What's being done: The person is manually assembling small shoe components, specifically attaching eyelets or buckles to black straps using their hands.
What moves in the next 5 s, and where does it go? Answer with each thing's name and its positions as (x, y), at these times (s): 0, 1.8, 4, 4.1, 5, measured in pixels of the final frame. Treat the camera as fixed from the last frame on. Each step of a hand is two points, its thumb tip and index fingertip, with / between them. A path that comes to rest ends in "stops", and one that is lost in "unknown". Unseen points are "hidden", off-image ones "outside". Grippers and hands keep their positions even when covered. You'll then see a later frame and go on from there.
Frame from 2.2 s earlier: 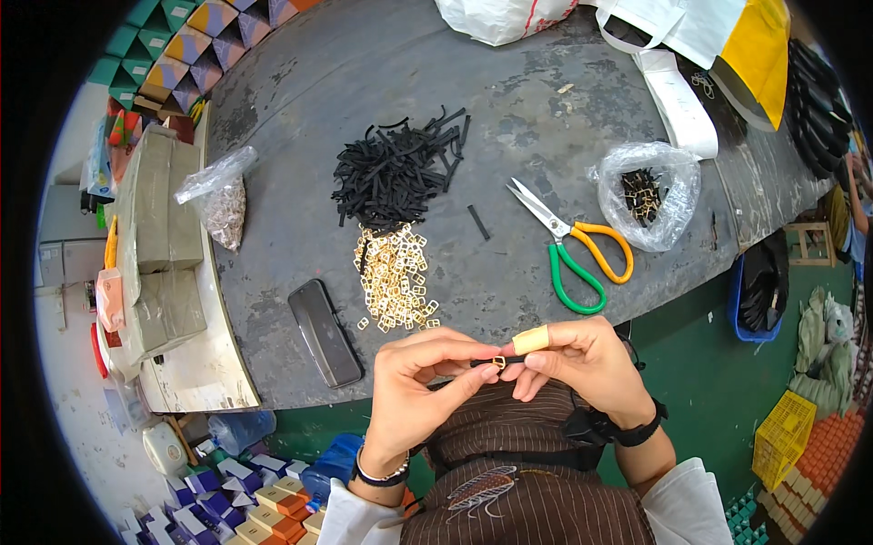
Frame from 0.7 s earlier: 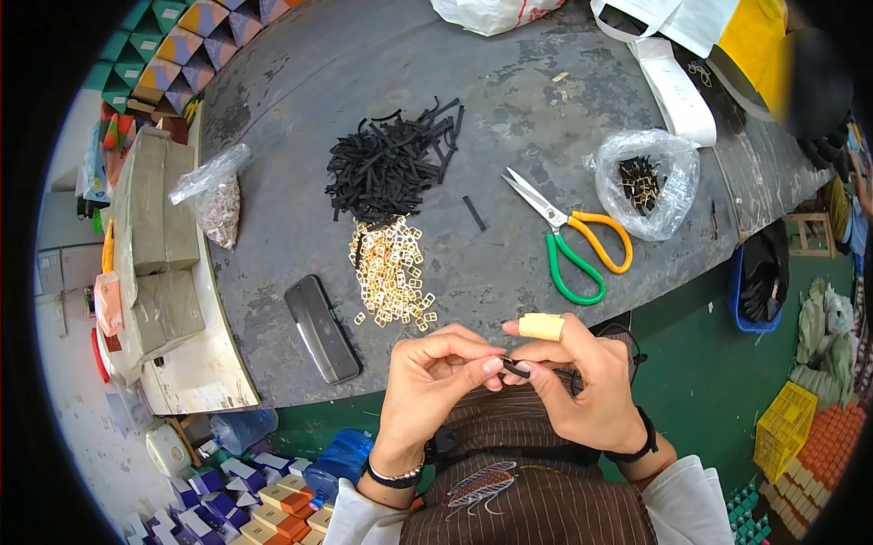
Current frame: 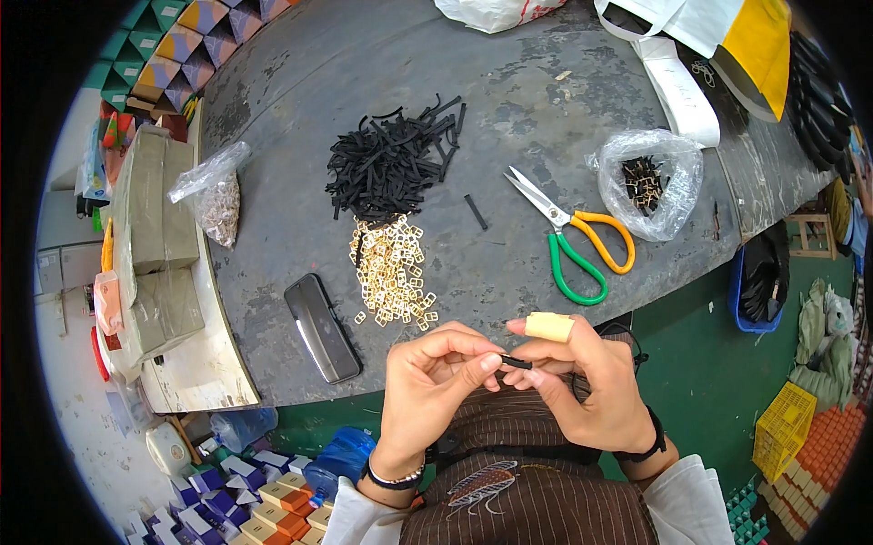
short black strap: (516, 362) (491, 360) (514, 339) (514, 338) (513, 352)
small gold buckle: (501, 357) (514, 354) (520, 334) (521, 334) (519, 348)
left hand: (495, 361)/(500, 349) (503, 363)/(514, 346) (498, 359)/(496, 343) (500, 359)/(496, 344) (512, 372)/(505, 359)
right hand: (535, 364)/(526, 327) (522, 357)/(521, 352) (521, 347)/(542, 358) (522, 347)/(542, 358) (523, 355)/(530, 362)

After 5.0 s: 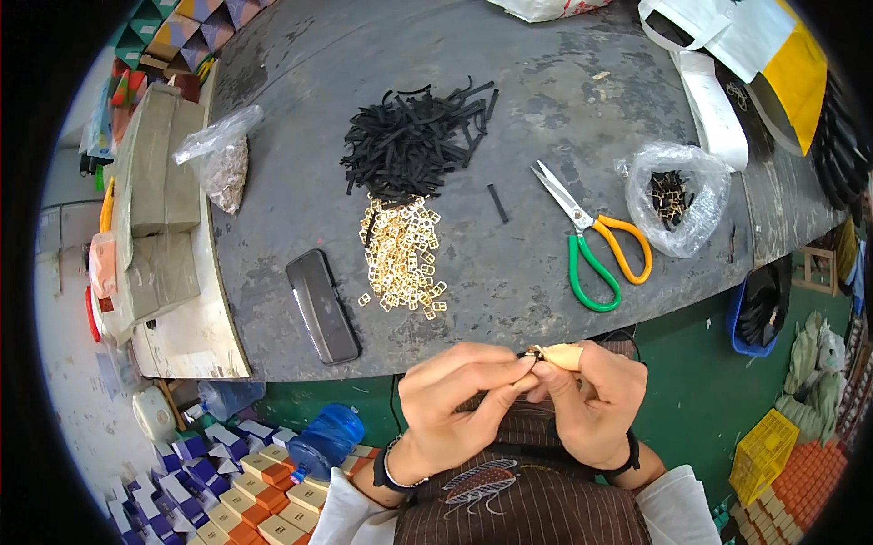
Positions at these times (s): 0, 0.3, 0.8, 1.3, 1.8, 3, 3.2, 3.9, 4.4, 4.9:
short black strap: (529, 356) (537, 362) (533, 328) (548, 337) (551, 342) hidden hidden hidden hidden hidden
small gold buckle: (536, 353) (538, 356) (529, 325) (538, 350) (535, 356) hidden hidden hidden hidden hidden
short black strap: (498, 203) (498, 203) (498, 203) (498, 203) (498, 203) (498, 203) (498, 203) (486, 212) (506, 221) (529, 291)
small gold buckle: hidden hidden hidden hidden hidden hidden hidden hidden (469, 273) (496, 308)
left hand: (526, 376)/(521, 362) (519, 363)/(527, 340) (515, 340)/(519, 326) (526, 360)/(526, 344) (525, 368)/(523, 358) (491, 310)/(486, 311) (428, 283)/(422, 278) (435, 221)/(424, 214) (464, 279)/(467, 262) (495, 316)/(499, 284)
right hand: (540, 360)/(545, 367) (545, 360)/(548, 362) (535, 361)/(547, 326) (540, 354)/(558, 293) (532, 360)/(539, 336) (638, 252)/(636, 250) (675, 210)/(680, 205) (502, 217)/(510, 211) (527, 229)/(525, 218) (541, 295)/(529, 276)

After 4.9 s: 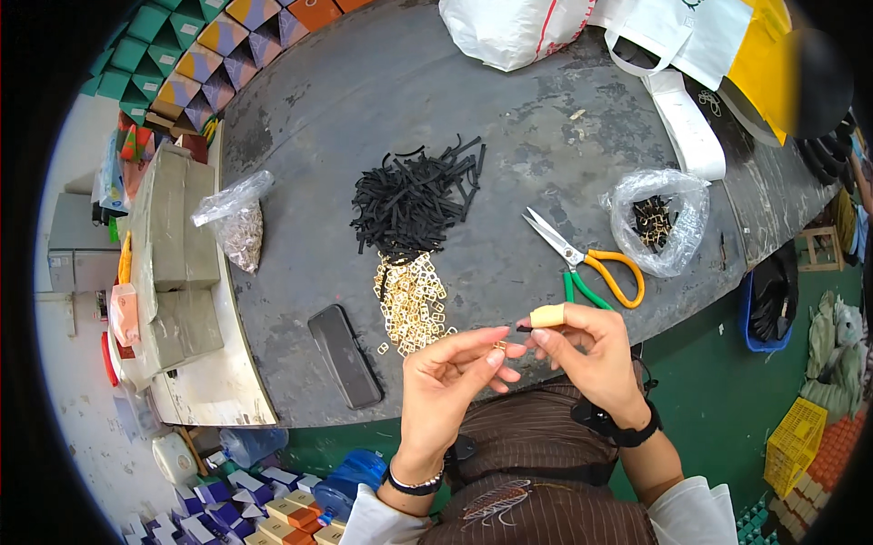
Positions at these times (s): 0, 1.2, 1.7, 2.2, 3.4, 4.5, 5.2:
short black strap: (527, 328) (519, 361) (523, 373) (530, 378) hidden (527, 373) (538, 372)
small gold buckle: (499, 346) (525, 365) (529, 370) (531, 372) hidden hidden (526, 371)
left hand: (499, 353)/(500, 325) (525, 377)/(518, 348) (524, 380)/(523, 356) (521, 373)/(527, 356) (517, 372)/(514, 358) (515, 376)/(517, 370) (517, 380)/(517, 370)
right hand: (539, 331)/(527, 315) (545, 368)/(537, 342) (544, 366)/(544, 330) (544, 363)/(553, 326) (541, 369)/(547, 326) (534, 379)/(546, 338) (538, 377)/(554, 336)

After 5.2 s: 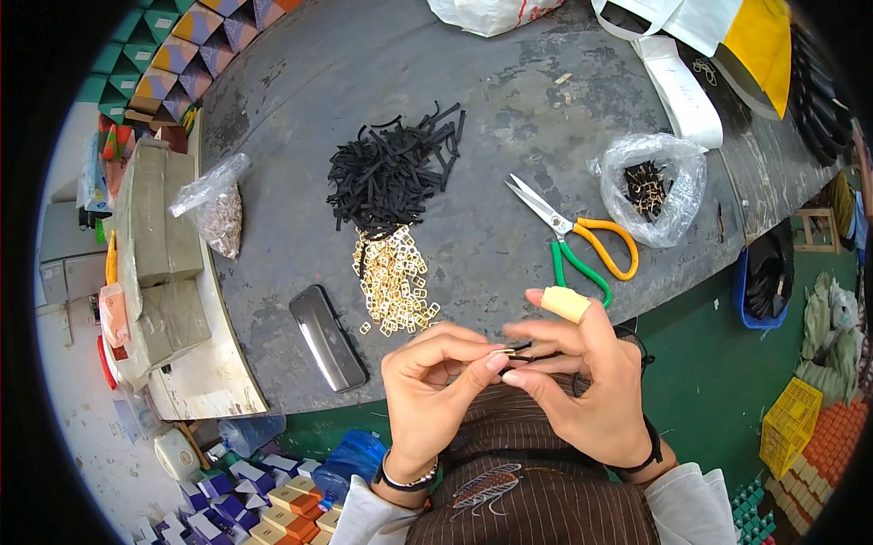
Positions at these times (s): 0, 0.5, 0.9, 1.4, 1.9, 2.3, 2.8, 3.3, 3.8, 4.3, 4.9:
short black strap: (518, 353) (510, 360) (510, 357) (504, 361) (505, 359) (506, 359) (510, 362) (516, 356) (508, 373) (492, 358) (485, 354)
left hand: (499, 360)/(498, 349) (495, 366)/(497, 356) (496, 363)/(497, 353) (480, 358)/(482, 355) (493, 364)/(492, 357) (494, 363)/(494, 355) (486, 360)/(488, 354) (492, 362)/(495, 355) (504, 374)/(511, 356) (494, 357)/(501, 346) (489, 357)/(495, 347)
right hand: (520, 357)/(537, 312) (514, 366)/(525, 354) (516, 364)/(522, 352) (522, 375)/(522, 348) (513, 363)/(516, 353) (515, 362)/(514, 352) (521, 367)/(517, 347) (515, 368)/(511, 354) (519, 360)/(517, 361) (511, 363)/(512, 349) (510, 356)/(505, 355)

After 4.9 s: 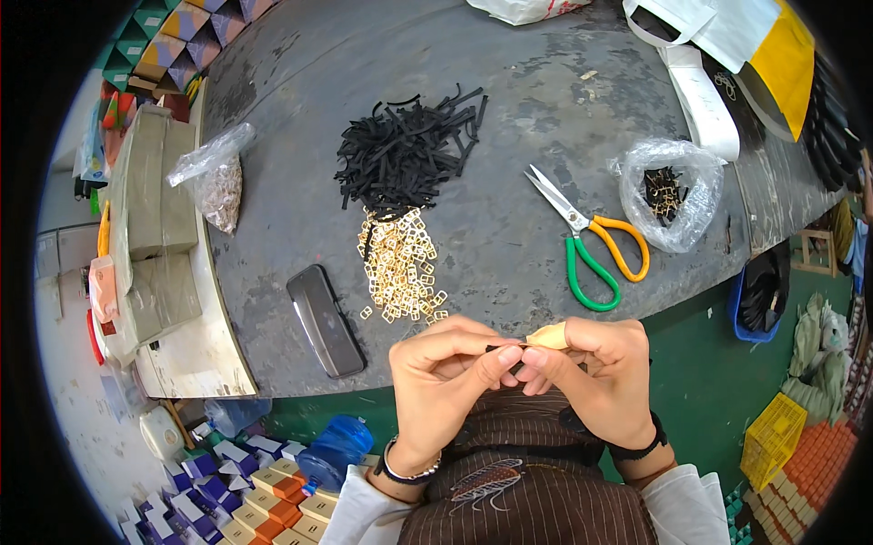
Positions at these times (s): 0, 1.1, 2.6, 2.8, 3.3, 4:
short black strap: (503, 347) (520, 352) (551, 352) (560, 338) (537, 339) (555, 349)
small gold buckle: (524, 343) (536, 343) (554, 347) (550, 340) (534, 336) (547, 362)
left hand: (507, 351)/(513, 342) (503, 351)/(508, 349) (537, 358)/(546, 343) (532, 353)/(538, 341) (527, 354)/(521, 344) (539, 368)/(535, 353)
right hand: (530, 351)/(523, 350) (539, 354)/(551, 359) (553, 358)/(555, 355) (568, 342)/(585, 314) (539, 372)/(544, 350) (545, 366)/(586, 300)

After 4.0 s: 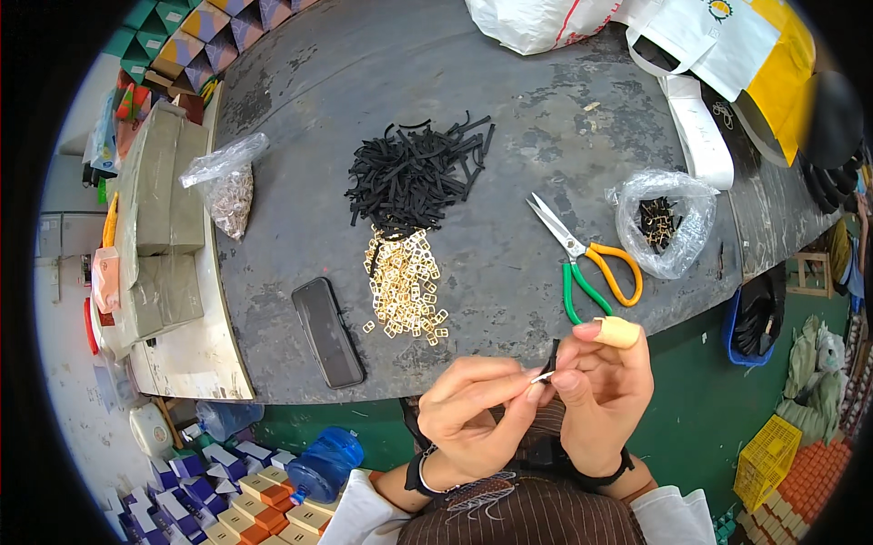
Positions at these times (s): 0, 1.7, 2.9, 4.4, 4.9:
short black strap: hidden hidden (516, 300) (519, 335) (523, 343)
small gold buckle: hidden hidden hidden (447, 306) (507, 340)
left hand: (534, 383)/(531, 368) (439, 286)/(429, 273) (427, 285)/(412, 273) (437, 304)/(446, 307) (491, 334)/(503, 336)
right hand: (540, 381)/(579, 321) (607, 252)/(611, 234) (524, 313)/(526, 307) (530, 342)/(526, 335) (537, 346)/(533, 337)

